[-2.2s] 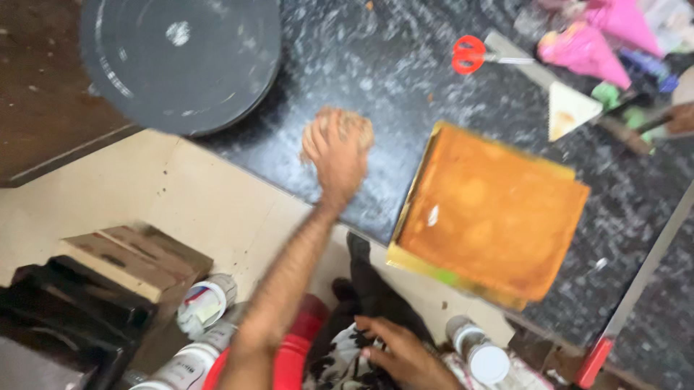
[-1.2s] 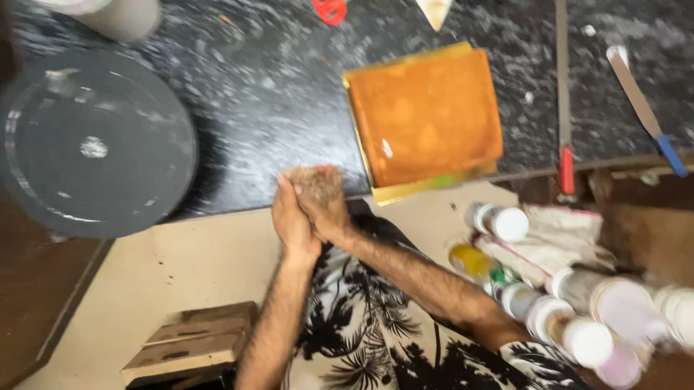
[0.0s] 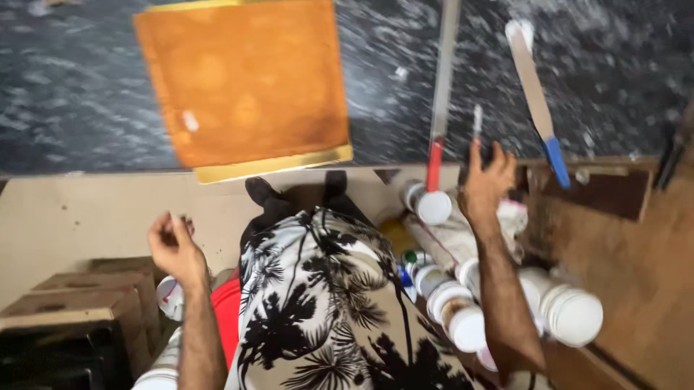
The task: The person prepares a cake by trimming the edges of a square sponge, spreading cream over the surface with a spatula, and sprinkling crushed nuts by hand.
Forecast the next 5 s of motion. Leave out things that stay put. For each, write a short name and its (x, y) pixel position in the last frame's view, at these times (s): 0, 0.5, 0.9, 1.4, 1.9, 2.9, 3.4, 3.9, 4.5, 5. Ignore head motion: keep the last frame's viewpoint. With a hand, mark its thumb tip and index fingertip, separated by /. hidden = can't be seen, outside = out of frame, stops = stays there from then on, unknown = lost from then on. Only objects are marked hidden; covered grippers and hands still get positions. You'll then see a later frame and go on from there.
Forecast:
browned top sponge layer: (247, 81) (247, 81) (247, 81) (247, 81) (243, 116) (239, 130) (234, 129) (236, 117) (238, 104) (234, 107)
gold cake board: (249, 89) (249, 89) (249, 89) (249, 89) (249, 89) (261, 136) (255, 132) (252, 122) (249, 111) (238, 115)
long red-handled knife: (444, 81) (444, 81) (444, 81) (434, 99) (341, 140) (311, 175) (293, 184) (267, 184) (257, 197) (215, 204)
left hand: (177, 221)/(168, 216) (176, 218)/(167, 213) (183, 176)/(175, 166) (239, 114)/(167, 64) (255, 110)/(206, 58) (271, 123)/(244, 92) (277, 126)/(249, 95) unknown
right hand: (473, 175)/(476, 143) (470, 173)/(473, 137) (467, 185)/(475, 164) (431, 194)/(439, 156) (364, 223)/(351, 229) (323, 213)/(319, 220) (307, 224)/(305, 230) (282, 225)/(281, 234) (270, 240)/(267, 243) (220, 224)/(221, 228)

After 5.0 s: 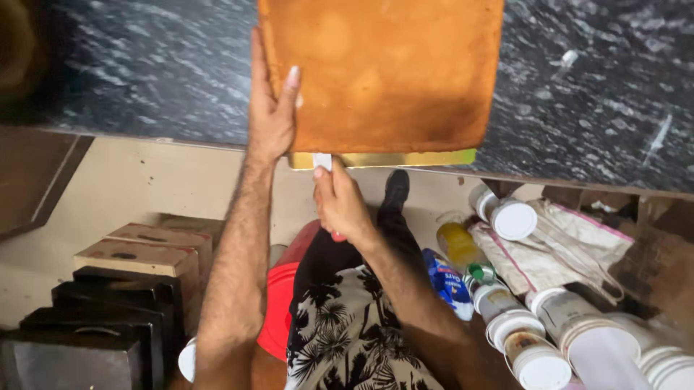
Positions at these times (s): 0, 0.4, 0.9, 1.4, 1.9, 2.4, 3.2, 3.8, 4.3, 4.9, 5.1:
browned top sponge layer: (380, 60) (385, 47) (422, 45) (388, 23) (425, 7) (313, 9) (268, 11) stops
gold cake board: (382, 69) (383, 57) (415, 51) (384, 22) (531, 35) stops
long red-handled knife: (322, 160) (317, 154) (336, 185) outside outside stops
left hand: (297, 69)/(256, 27) (298, 65)/(250, 22) (294, 46)/(211, 6) (322, 45)/outside (366, 22)/outside (252, 16)/outside (349, 84)/(329, 53) (567, 152)/(561, 89) (520, 147)/(505, 98) (594, 122)/(588, 70) (575, 125)/(568, 80)
right hand: (323, 182)/(321, 186) (312, 180)/(311, 188) (371, 250)/(367, 241) outside (490, 21)/(536, 1) (368, 20)/(372, 19) outside outside outside outside outside

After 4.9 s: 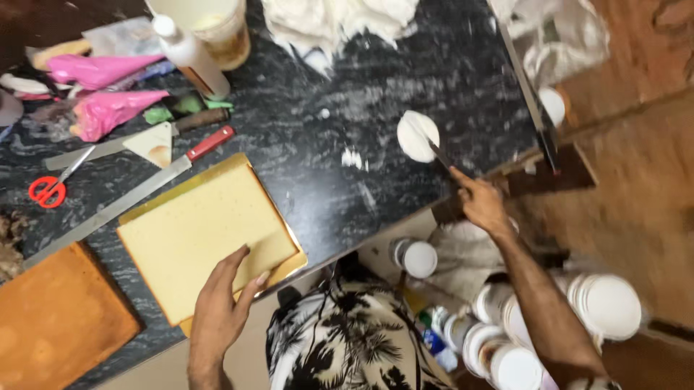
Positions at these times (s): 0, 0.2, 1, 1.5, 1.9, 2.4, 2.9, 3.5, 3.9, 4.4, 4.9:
pale bottom sponge layer: (208, 245) (208, 245) (208, 245) (208, 245) (208, 245) (187, 235) (180, 234) (221, 217) stops
gold cake board: (213, 245) (213, 245) (213, 245) (213, 245) (213, 245) (193, 236) (187, 234) (227, 218) stops
blue-handled spatula: (445, 163) (429, 92) (427, 198) (447, 156) (452, 154) (377, 210) (299, 196) (272, 202) (212, 251) (317, 189) (246, 242)
left hand: (265, 278)/(246, 251) (266, 278)/(248, 256) (241, 289)/(223, 269) (189, 297)/(160, 291) (149, 285)/(130, 281) (141, 277)/(138, 266) (159, 274)/(144, 263) (171, 285)/(157, 270) (189, 291)/(159, 271) (182, 285)/(145, 272) (206, 274)/(169, 264)
right hand: (460, 190)/(451, 166) (448, 126)/(441, 103) (447, 219)/(436, 196) (434, 189)/(429, 169) (470, 193)/(462, 170) (382, 223)/(379, 200) (289, 218)/(283, 198) (269, 238)/(266, 218) (222, 288)/(214, 266) (312, 218)/(312, 199) (261, 268)/(253, 248)

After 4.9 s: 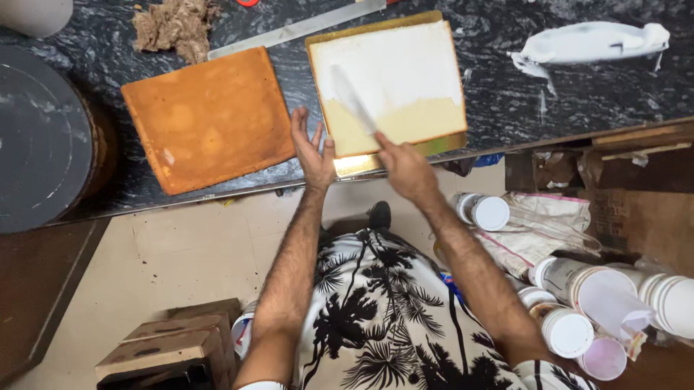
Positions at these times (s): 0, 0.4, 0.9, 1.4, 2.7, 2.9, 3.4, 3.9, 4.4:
blue-handled spatula: (369, 125) (423, 140) (414, 136) (467, 148) (629, 104) (594, 135) (478, 135) (397, 162) (352, 156)
left hand: (330, 136)/(296, 113) (323, 138)/(291, 111) (324, 135)/(295, 111) (324, 136)/(291, 112) (305, 138)/(272, 134) (305, 143)/(272, 136) (327, 142)/(290, 121) (316, 144)/(291, 116) (291, 148)/(283, 121)
right hand: (384, 152)/(381, 131) (432, 177)/(430, 156) (413, 170)/(417, 146) (475, 195)/(477, 175) (602, 151)/(611, 122) (594, 176)/(595, 149) (470, 166)/(476, 145) (416, 194)/(416, 172) (384, 194)/(377, 171)

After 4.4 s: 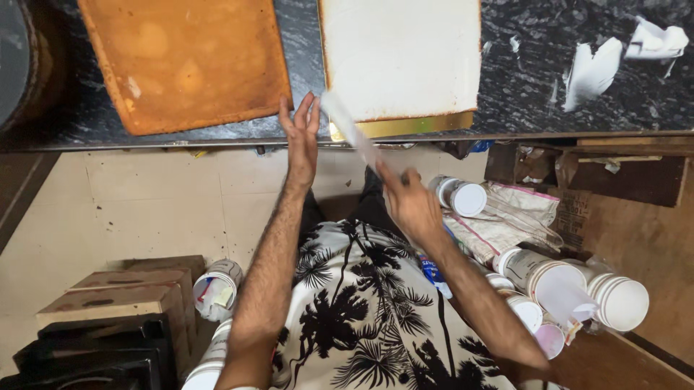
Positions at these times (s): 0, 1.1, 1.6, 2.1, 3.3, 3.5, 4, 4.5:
blue-handled spatula: (367, 149) (314, 93) (375, 129) (439, 86) (551, 49) stops
left hand: (295, 130)/(284, 95) (264, 140)/(247, 106) (212, 160)/(239, 109) (306, 140)/(339, 95) outside outside outside outside
right hand: (390, 189)/(385, 163) (339, 131)/(333, 106) (399, 165)/(392, 141) (435, 154)/(444, 126) (283, 8)/outside outside outside outside

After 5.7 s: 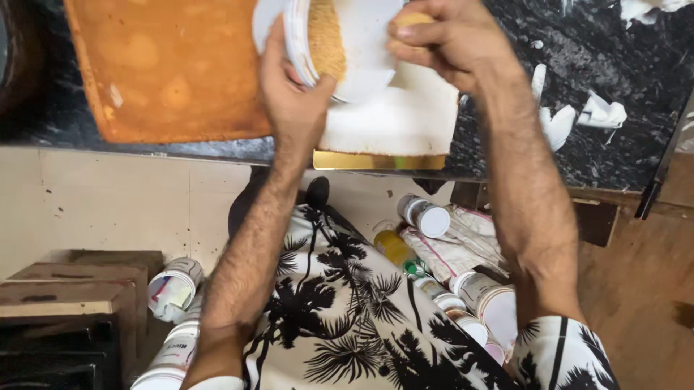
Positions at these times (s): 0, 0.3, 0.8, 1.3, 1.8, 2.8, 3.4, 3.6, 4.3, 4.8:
white bucket of crushed nuts: (331, 38) (272, 46) (293, 67) (269, 61) (259, 62) (278, 59) (307, 55) (314, 60) (432, 95) (355, 62)
left hand: (325, 78)/(280, 16) (260, 95)/(196, 40) (271, 125)/(214, 67) (257, 121)/(194, 66) (248, 124)/(185, 69) (261, 123)/(203, 68) (279, 117)/(231, 55) (284, 121)/(237, 57) (391, 151)/(391, 85) (330, 124)/(288, 62)
right hand: (397, 33)/(393, 28) (415, 88)/(412, 81) (418, 104)/(413, 92) (436, 114)/(432, 108) (389, 104)/(379, 100) (457, 44)/(459, 45) (461, 95)/(458, 92) (470, 55)/(465, 53) (389, 119)/(382, 100) (464, 104)/(461, 96)

